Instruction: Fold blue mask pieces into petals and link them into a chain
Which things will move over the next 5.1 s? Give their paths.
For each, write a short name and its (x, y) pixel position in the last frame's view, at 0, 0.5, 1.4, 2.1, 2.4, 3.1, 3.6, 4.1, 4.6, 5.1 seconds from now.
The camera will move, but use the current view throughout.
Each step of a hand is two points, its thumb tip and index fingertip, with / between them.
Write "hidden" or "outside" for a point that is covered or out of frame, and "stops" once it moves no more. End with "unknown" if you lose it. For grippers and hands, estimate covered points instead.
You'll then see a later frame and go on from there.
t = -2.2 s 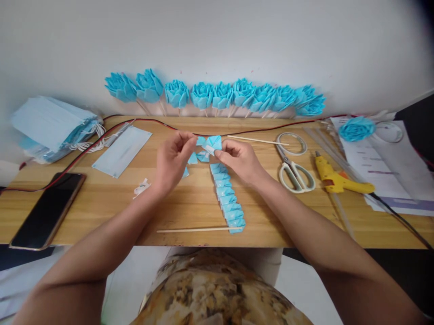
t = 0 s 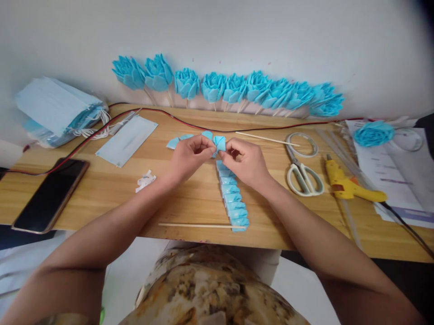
right hand: (222, 154)/(230, 160) (221, 152)/(232, 159) (220, 152)/(226, 157) (222, 152)/(231, 157) (222, 153)/(228, 157) (222, 152)/(230, 157) (221, 154)/(231, 158) (222, 152)/(235, 157) (223, 149)/(223, 155) (220, 152)/(221, 155)

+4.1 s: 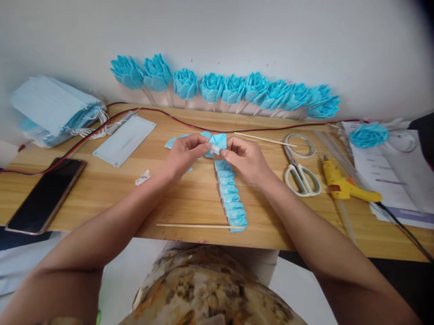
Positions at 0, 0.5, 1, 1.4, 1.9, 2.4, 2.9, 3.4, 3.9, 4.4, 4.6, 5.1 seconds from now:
right hand: (220, 152)/(233, 157) (221, 150)/(221, 156) (218, 152)/(219, 156) (220, 152)/(220, 157) (220, 154)/(220, 157) (219, 154)/(220, 157) (220, 154)/(221, 157) (226, 145)/(223, 148) (218, 152)/(222, 156) (220, 150)/(230, 155) (220, 151)/(229, 156) (219, 153)/(221, 156)

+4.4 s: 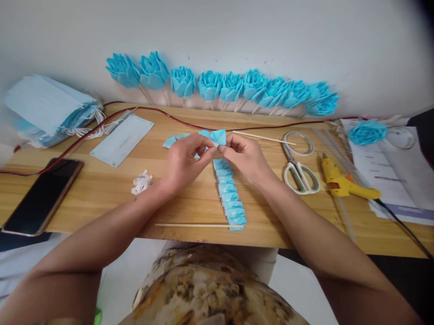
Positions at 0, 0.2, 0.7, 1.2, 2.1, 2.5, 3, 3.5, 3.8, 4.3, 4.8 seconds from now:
right hand: (218, 149)/(228, 154) (218, 150)/(227, 155) (217, 151)/(219, 154) (217, 152)/(221, 156) (217, 152)/(224, 157) (215, 150)/(223, 156) (216, 151)/(221, 155) (218, 152)/(221, 156) (224, 142)/(223, 146) (216, 150)/(214, 153) (217, 150)/(212, 153)

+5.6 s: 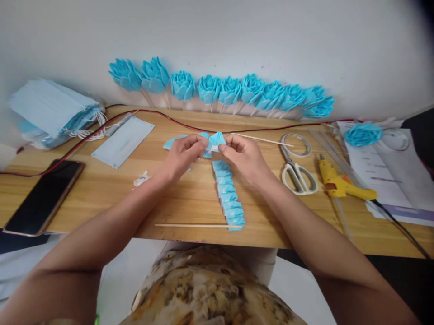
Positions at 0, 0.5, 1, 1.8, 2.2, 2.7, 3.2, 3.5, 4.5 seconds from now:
left hand: (210, 145)/(205, 155) (210, 147)/(204, 152) (207, 144)/(204, 152) (211, 149)/(213, 149) (210, 150)/(212, 153) (207, 151)/(212, 152) (213, 145)/(208, 147) (214, 152)/(205, 154) (206, 140)/(203, 145)

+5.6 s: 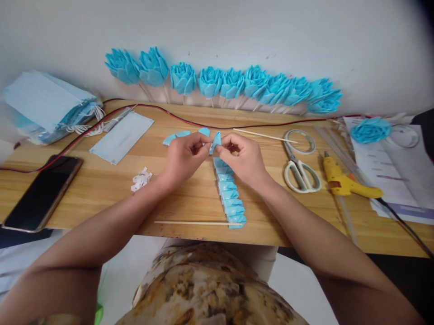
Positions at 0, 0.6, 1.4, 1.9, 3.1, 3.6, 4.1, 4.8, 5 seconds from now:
folded blue mask petal: (216, 141) (220, 137) (213, 138) (211, 139) (225, 132) (226, 131) (221, 134) (215, 138) (214, 135)
left hand: (208, 145)/(211, 149) (213, 146)/(214, 143) (170, 149)/(172, 151) (140, 165)/(140, 169) unknown
right hand: (217, 148)/(221, 153) (216, 145)/(222, 150) (218, 146)/(223, 150) (216, 147)/(219, 151) (226, 137)/(230, 144) (227, 138)/(230, 144) (224, 140)/(226, 144) (216, 147)/(217, 147) (221, 143)/(218, 145)

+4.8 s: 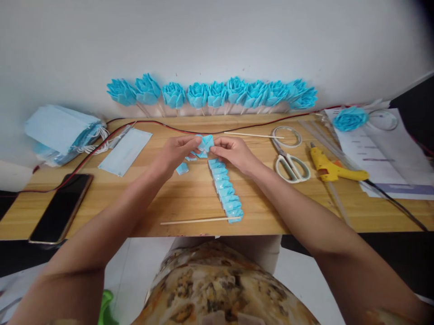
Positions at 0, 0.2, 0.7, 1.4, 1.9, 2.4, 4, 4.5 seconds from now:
folded blue mask petal: (206, 143) (206, 140) (199, 142) (206, 152) (206, 154) (206, 156) (207, 156) (211, 152)
left hand: (206, 137)/(206, 145) (206, 134)/(205, 141) (198, 139)/(200, 143) (205, 148)/(206, 155) (205, 151)/(204, 159) (205, 153)/(203, 162) (209, 162)/(215, 140) (210, 161)/(214, 139)
right hand: (208, 150)/(209, 151) (212, 147)/(211, 149) (221, 158)/(220, 161) (213, 158)/(211, 160) (214, 159)/(210, 153) (213, 160)/(209, 154) (209, 161)/(208, 153) (214, 156)/(213, 146)

